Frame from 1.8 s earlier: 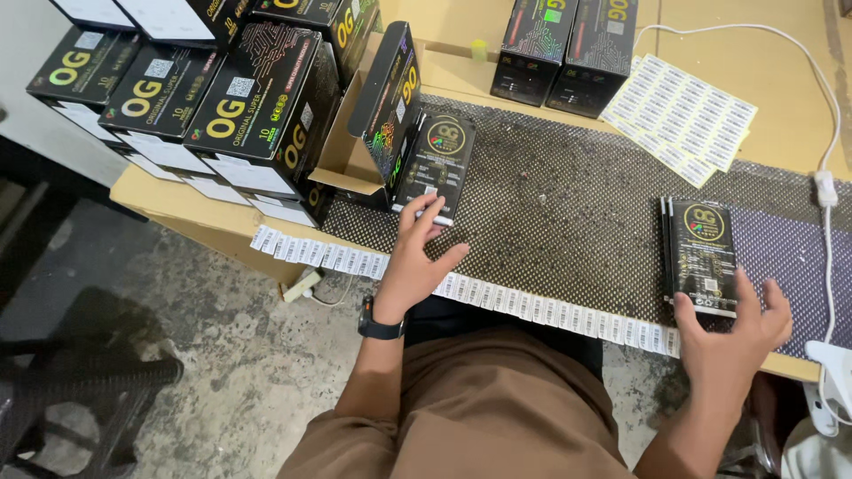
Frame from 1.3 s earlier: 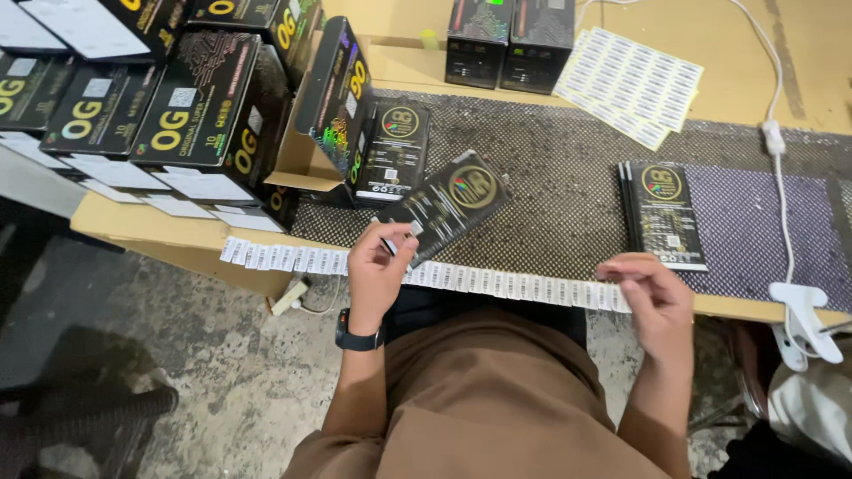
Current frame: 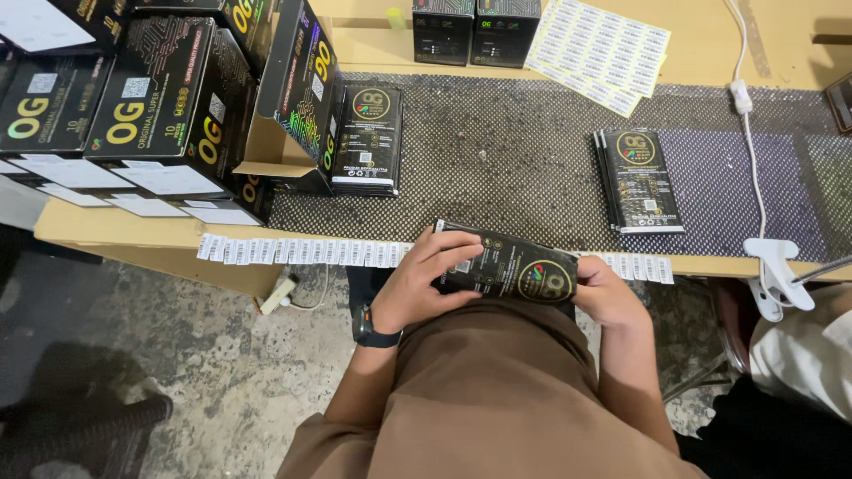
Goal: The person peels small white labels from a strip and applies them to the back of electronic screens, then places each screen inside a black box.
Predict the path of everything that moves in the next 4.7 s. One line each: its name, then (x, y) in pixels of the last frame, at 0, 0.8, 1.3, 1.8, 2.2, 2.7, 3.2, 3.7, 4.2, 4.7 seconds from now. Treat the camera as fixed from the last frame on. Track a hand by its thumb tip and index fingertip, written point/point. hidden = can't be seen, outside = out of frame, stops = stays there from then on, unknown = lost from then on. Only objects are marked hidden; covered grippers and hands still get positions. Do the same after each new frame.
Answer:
black OG screen sleeve: (506, 267) (432, 173) (403, 180) stops
phone screen with orange flex cable: hidden (630, 216) (584, 254) (637, 133) (668, 138) (665, 152) (545, 121) (527, 128) (516, 134) (519, 140)
left hand: (484, 294)/(483, 249) (445, 242)/(451, 207) (548, 256)/(572, 236) (578, 203)/(610, 149) (583, 200)/(618, 148) (587, 204)/(623, 157) (536, 181)/(544, 133) (526, 182)/(531, 134) (512, 184)/(519, 138) (513, 190)/(524, 145)
right hand: (544, 280)/(539, 285) (677, 245)/(659, 217) (632, 226)/(630, 242) (633, 188)/(597, 177) (584, 209)/(589, 185) (559, 215)/(557, 210) (513, 227)/(519, 218) (506, 219)/(507, 216) (511, 219)/(503, 217) (528, 221)/(512, 229)

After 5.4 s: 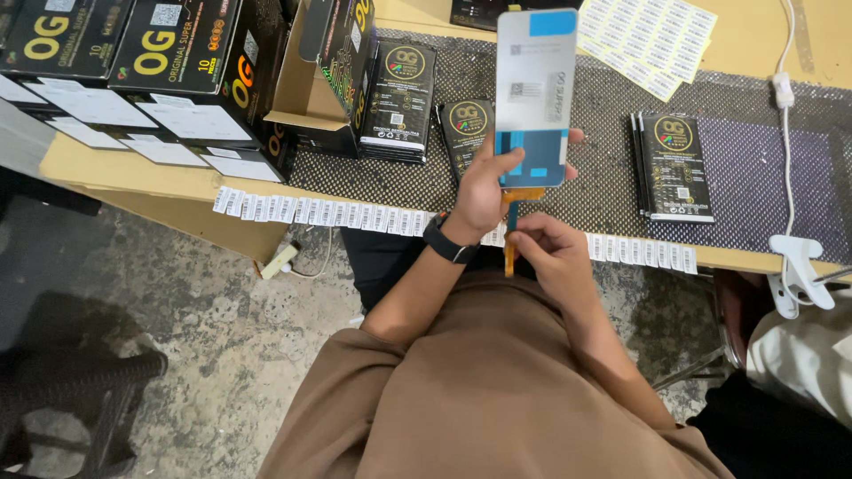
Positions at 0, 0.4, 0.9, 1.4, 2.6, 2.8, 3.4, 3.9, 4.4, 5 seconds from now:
phone screen with orange flex cable: (535, 100) (511, 84) (539, 102) (572, 116) (551, 117) (555, 116) (566, 130) (567, 137) (614, 205) (630, 214)
left hand: (529, 147)/(545, 104) (509, 133)/(518, 90) (532, 154)/(549, 117) (565, 226)/(581, 141) (544, 179)/(533, 116) (553, 179)/(538, 113) (547, 203)/(547, 130) (552, 218)/(584, 150) (571, 264)/(607, 220) (581, 270)/(599, 235)
right hand: (512, 237)/(512, 226) (503, 265)/(524, 217) (545, 228)/(558, 197) (563, 223)/(572, 200) (553, 182)/(601, 113) (522, 195)/(598, 118) (554, 227)/(574, 204) (555, 243)/(544, 225) (650, 176)/(637, 176) (715, 174)/(643, 125)

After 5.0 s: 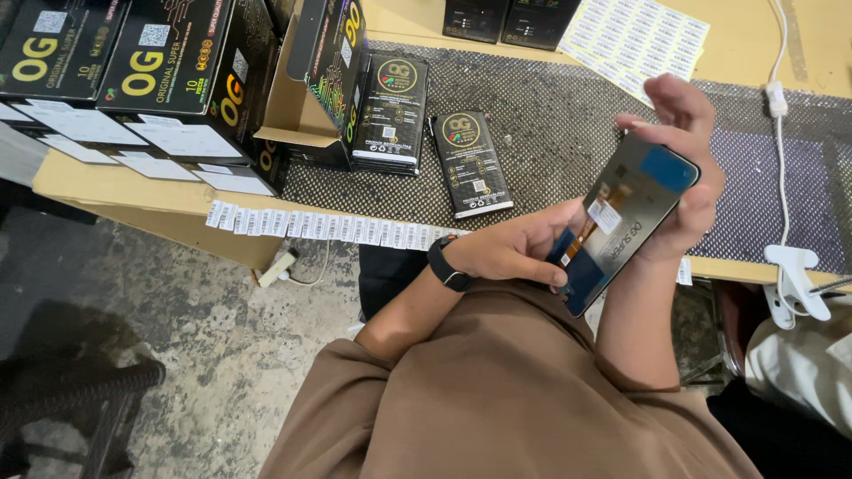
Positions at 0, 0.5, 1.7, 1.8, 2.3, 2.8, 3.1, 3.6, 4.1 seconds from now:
phone screen with orange flex cable: (619, 224) (579, 160) (582, 171) (583, 174) (544, 230) (525, 241) (568, 192) (575, 186) (563, 155)
left hand: (571, 280)/(589, 244) (566, 225)/(562, 147) (581, 274)/(591, 267) (581, 277)/(591, 272) (565, 239)/(572, 231) (552, 206)/(555, 192) (565, 252)/(570, 248) (537, 240)/(551, 241) (497, 196)/(500, 185)
right hand: (702, 184)/(631, 133) (613, 149)/(627, 107) (584, 172)/(571, 124) (583, 177)/(568, 125) (546, 236)/(533, 164) (521, 244)/(517, 169) (567, 193)/(560, 145) (579, 183)/(587, 159) (636, 165)/(631, 158)

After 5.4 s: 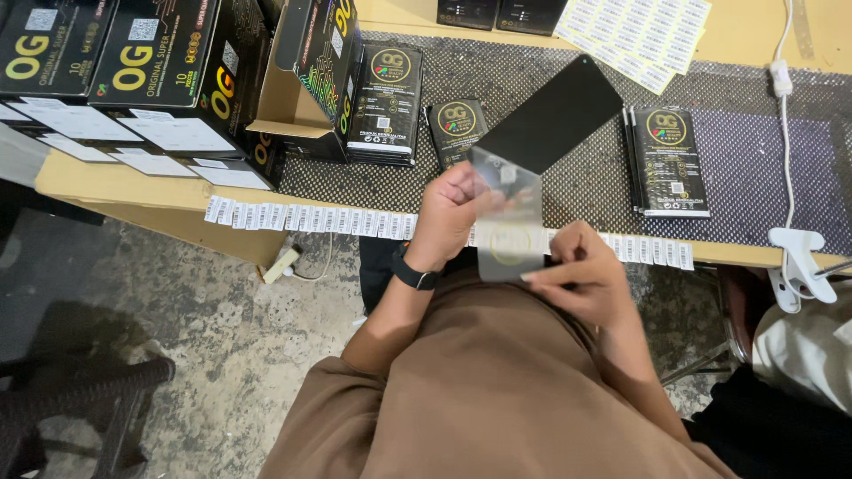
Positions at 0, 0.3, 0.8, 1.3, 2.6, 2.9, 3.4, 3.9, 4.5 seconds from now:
phone screen with orange flex cable: (550, 118) (546, 140) (564, 195) (559, 198) (558, 204) (559, 203) (556, 199) (568, 201) (569, 219)
clear protective film with OG logo: (509, 217) (547, 263) (555, 274) (540, 274) (546, 230) (556, 245) (562, 201) (568, 201) (569, 222)
left hand: (496, 198)/(489, 172) (492, 211)/(491, 174) (486, 234)/(499, 202) (474, 223)/(464, 176) (473, 217)/(471, 172) (474, 217)/(469, 171) (471, 212)/(469, 165) (484, 209)/(483, 164) (491, 224)/(505, 165)
right hand: (528, 285)/(530, 277) (631, 299)/(626, 289) (652, 277)/(645, 274) (628, 282)/(624, 283) (638, 258)/(636, 251) (641, 260)/(635, 251) (642, 244)/(644, 240) (642, 233)/(662, 218) (646, 256)/(647, 247)

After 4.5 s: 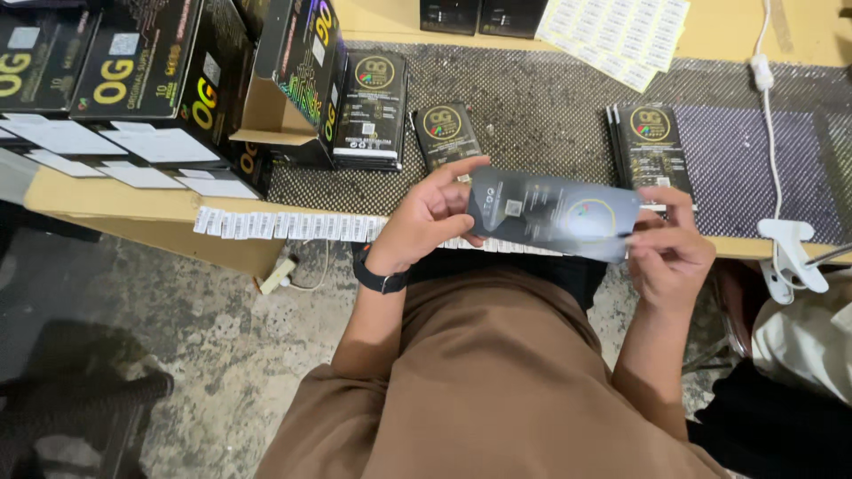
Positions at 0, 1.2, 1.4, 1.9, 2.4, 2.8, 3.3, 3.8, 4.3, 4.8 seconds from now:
phone screen with orange flex cable: (554, 213) (566, 201) (564, 200) (562, 219) (556, 226) (552, 207) (538, 98) (554, 113) (527, 100) (545, 103)
clear protective film with OG logo: (554, 216) (568, 182) (574, 172) (584, 186) (564, 230) (552, 207) (538, 98) (554, 113) (527, 100) (545, 103)
left hand: (476, 221)/(487, 161) (491, 177)/(506, 163) (493, 173)/(508, 160) (499, 187)/(517, 169) (494, 186)/(511, 149) (481, 171)/(497, 137) (489, 155)/(486, 117) (503, 177)/(499, 142) (502, 172)/(482, 147) (513, 174)/(495, 149)
right hand: (632, 246)/(633, 238) (667, 173)/(670, 177) (671, 161)/(675, 166) (683, 174)/(687, 180) (650, 280)/(643, 278) (664, 239)/(657, 248) (526, 231)/(524, 169) (581, 160)/(589, 96) (530, 190)/(525, 149) (532, 151)/(531, 145)

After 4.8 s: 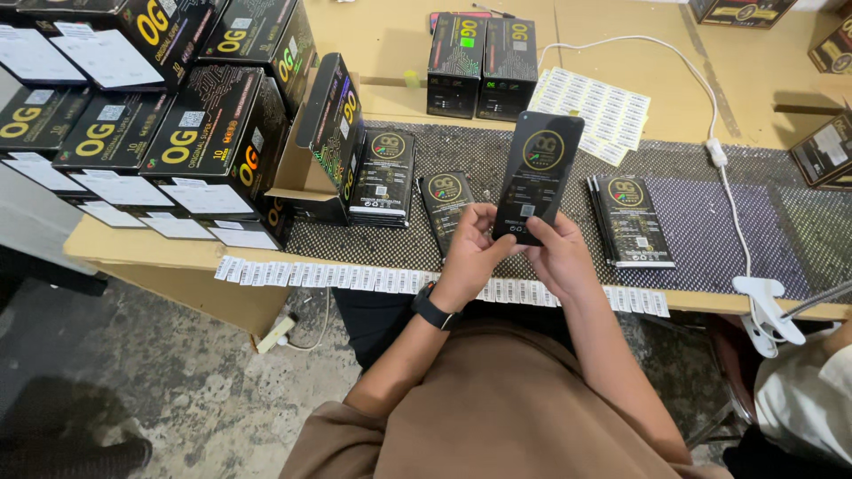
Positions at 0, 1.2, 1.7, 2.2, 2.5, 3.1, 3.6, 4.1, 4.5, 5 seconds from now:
phone screen with orange flex cable: (538, 177) (541, 211) (539, 215) (487, 207) (486, 204) (476, 207) (463, 202) (475, 206) (474, 206) (468, 203)
clear protective film with OG logo: (538, 177) (541, 211) (539, 215) hidden hidden hidden hidden hidden hidden hidden
left hand: (513, 236)/(497, 215) (512, 264)/(499, 244) (518, 260)/(497, 213) (472, 246)/(481, 219) (481, 258)/(487, 218) (479, 270)/(481, 216) (469, 266)/(470, 209) (482, 272)/(484, 225) (469, 259)/(483, 220) (476, 265)/(475, 210)
right hand: (529, 216)/(527, 211) (583, 203)/(560, 221) (547, 228)/(552, 200) (498, 276)/(536, 210) (493, 288)/(518, 229) (486, 323)/(488, 316) (487, 325)/(477, 321) (505, 288)/(496, 279) (492, 320)/(488, 314) (501, 366)/(495, 365)

